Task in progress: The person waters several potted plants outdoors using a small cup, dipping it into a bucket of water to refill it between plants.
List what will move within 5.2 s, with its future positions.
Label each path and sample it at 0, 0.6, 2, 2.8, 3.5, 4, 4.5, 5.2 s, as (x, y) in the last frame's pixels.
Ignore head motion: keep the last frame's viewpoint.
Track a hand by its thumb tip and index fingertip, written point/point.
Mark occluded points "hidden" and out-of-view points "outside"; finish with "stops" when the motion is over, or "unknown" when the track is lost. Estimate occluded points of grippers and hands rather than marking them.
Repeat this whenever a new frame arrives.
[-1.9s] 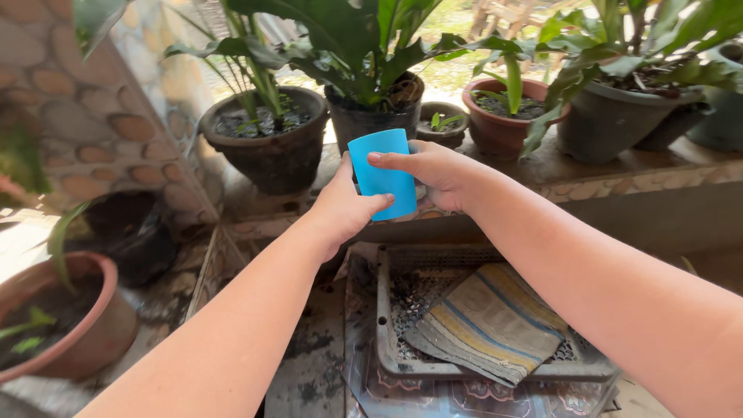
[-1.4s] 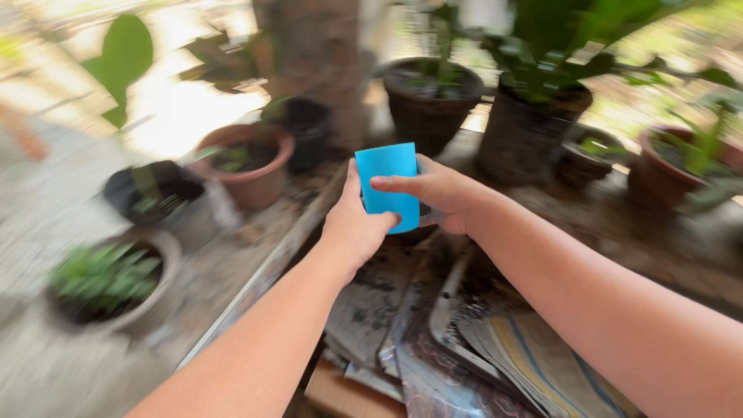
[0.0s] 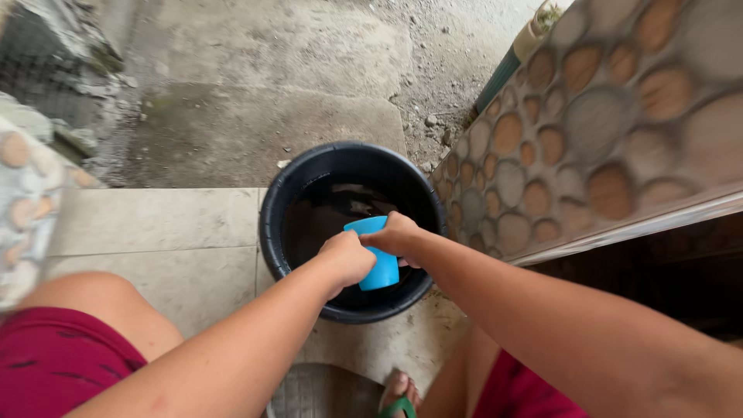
blue plastic cup: (374, 252) (386, 240) hidden hidden hidden hidden hidden hidden
left hand: (364, 264)/(356, 241) (384, 252)/(380, 243) unknown
right hand: (353, 241)/(384, 228) (377, 240)/(404, 207) unknown

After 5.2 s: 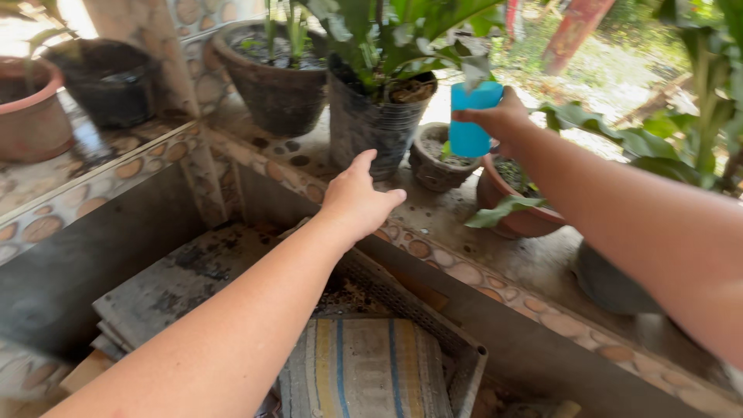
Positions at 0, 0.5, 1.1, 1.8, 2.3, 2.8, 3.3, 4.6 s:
blue plastic cup: (474, 118) (471, 107) (449, 118) (473, 120) (482, 124) (527, 136) (542, 125) (550, 134)
left hand: (401, 197)/(369, 150) (392, 202)/(361, 157) (395, 195)/(363, 148) (397, 200)/(365, 153) (415, 202)/(384, 156) (442, 211)/(426, 166) (444, 209)/(427, 166) (472, 211)/(452, 167)
right hand: (456, 118)/(488, 99) (450, 110)/(481, 84) (430, 113)/(456, 105) (452, 125)/(477, 90) (465, 120)/(483, 113) (508, 136)/(542, 111) (521, 134)/(555, 99) (535, 144)/(569, 117)

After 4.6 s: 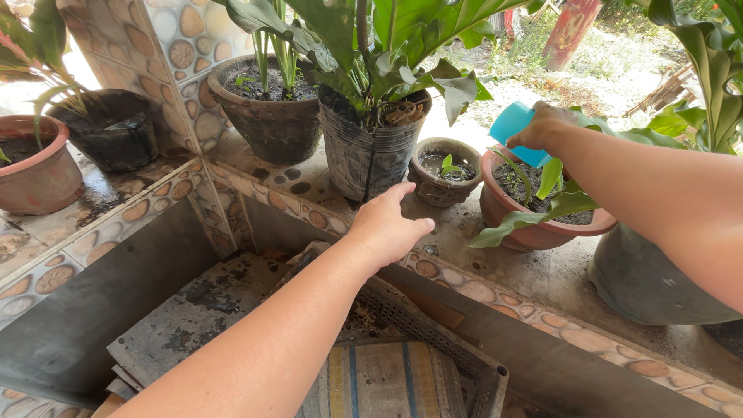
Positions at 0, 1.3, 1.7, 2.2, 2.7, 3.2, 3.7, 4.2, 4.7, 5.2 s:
blue plastic cup: (520, 134) (525, 126) (512, 131) (511, 115) (512, 149) (521, 123) (482, 135) (332, 286) outside outside
left hand: (429, 227)/(409, 183) (448, 226)/(428, 188) (436, 214)/(416, 180) (443, 211)/(424, 176) (479, 211)/(459, 174) (476, 183)/(460, 141) (384, 168)/(395, 141) (329, 331)/(312, 270) outside/(12, 389) outside
right hand: (506, 145)/(537, 115) (510, 137)/(541, 108) (500, 145)/(526, 110) (512, 140)/(522, 94) (494, 146)/(526, 145) (507, 121)/(534, 110) (464, 133)/(495, 120) (288, 297)/(364, 268) outside/(58, 379) outside

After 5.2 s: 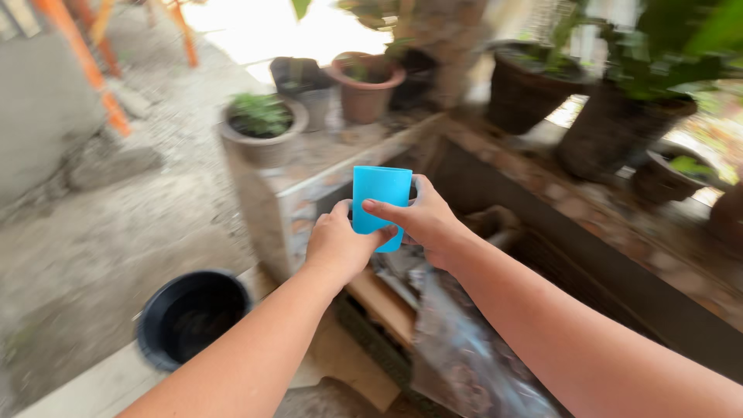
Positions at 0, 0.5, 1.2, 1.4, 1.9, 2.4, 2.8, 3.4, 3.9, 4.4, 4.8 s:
blue plastic cup: (381, 208) (125, 178) (128, 250) (153, 265) (156, 275) (112, 227) (62, 147) (244, 73) (674, 269) outside outside
left hand: (396, 232)/(357, 211) (139, 195)/(117, 194) (123, 249)/(109, 254) (132, 267)/(117, 273) (134, 271)/(127, 279) (101, 237)/(93, 239) (53, 173)/(43, 146) (253, 110)/(234, 47) (666, 324)/(675, 217) outside outside
right hand: (367, 206)/(399, 184) (88, 173)/(146, 158) (111, 251)/(141, 236) (146, 274)/(169, 257) (161, 285)/(173, 267) (118, 239)/(120, 216) (47, 158)/(70, 127) (204, 78)/(266, 43) (651, 263)/outside outside unknown

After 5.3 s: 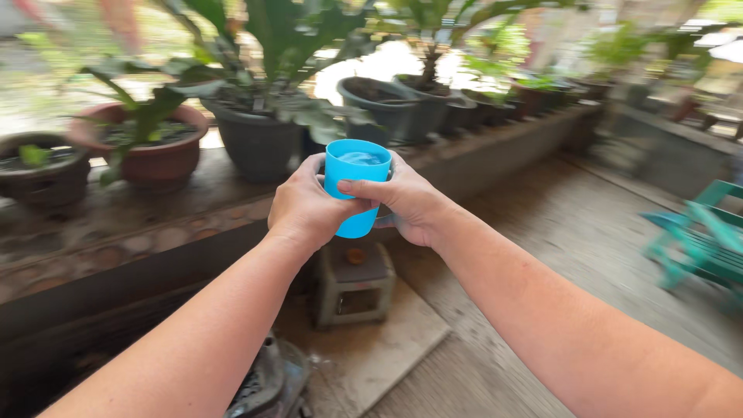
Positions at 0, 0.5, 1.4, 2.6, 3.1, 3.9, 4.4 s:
blue plastic cup: (356, 187) (240, 138) (115, 94) (87, 84) (84, 89) (90, 94) (86, 83)
left hand: (376, 205)/(334, 164) (263, 149)/(207, 125) (135, 105)/(73, 84) (109, 93)/(45, 78) (106, 94)/(44, 82) (70, 130)/(52, 130) (78, 115)/(65, 118)
right hand: (341, 188)/(357, 154) (237, 138)/(228, 117) (97, 87)/(95, 77) (78, 77)/(69, 69) (74, 81)/(61, 76) (71, 98)/(77, 76) (67, 78)/(80, 68)

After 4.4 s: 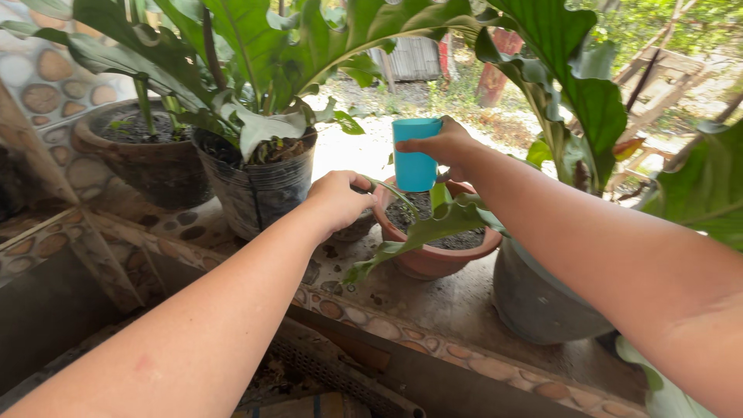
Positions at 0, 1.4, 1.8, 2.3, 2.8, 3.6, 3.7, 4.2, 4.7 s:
blue plastic cup: (416, 154) (470, 214) (473, 207) (479, 194) (466, 205) (451, 191) (448, 188) (444, 178) (448, 169)
left hand: (378, 199)/(367, 191) (454, 276)/(453, 264) (450, 273)/(455, 256) (447, 271)/(453, 255) (449, 273)/(453, 256) (442, 266)/(446, 251) (438, 258)/(442, 245) (429, 249)/(432, 228) (424, 251)/(435, 233)
right hand: (399, 148)/(423, 133) (448, 205)/(490, 202) (448, 195)/(489, 193) (458, 181)/(490, 187) (443, 198)/(474, 181) (431, 181)/(474, 166) (428, 177)/(471, 165) (422, 168)/(463, 142) (422, 169)/(455, 142)

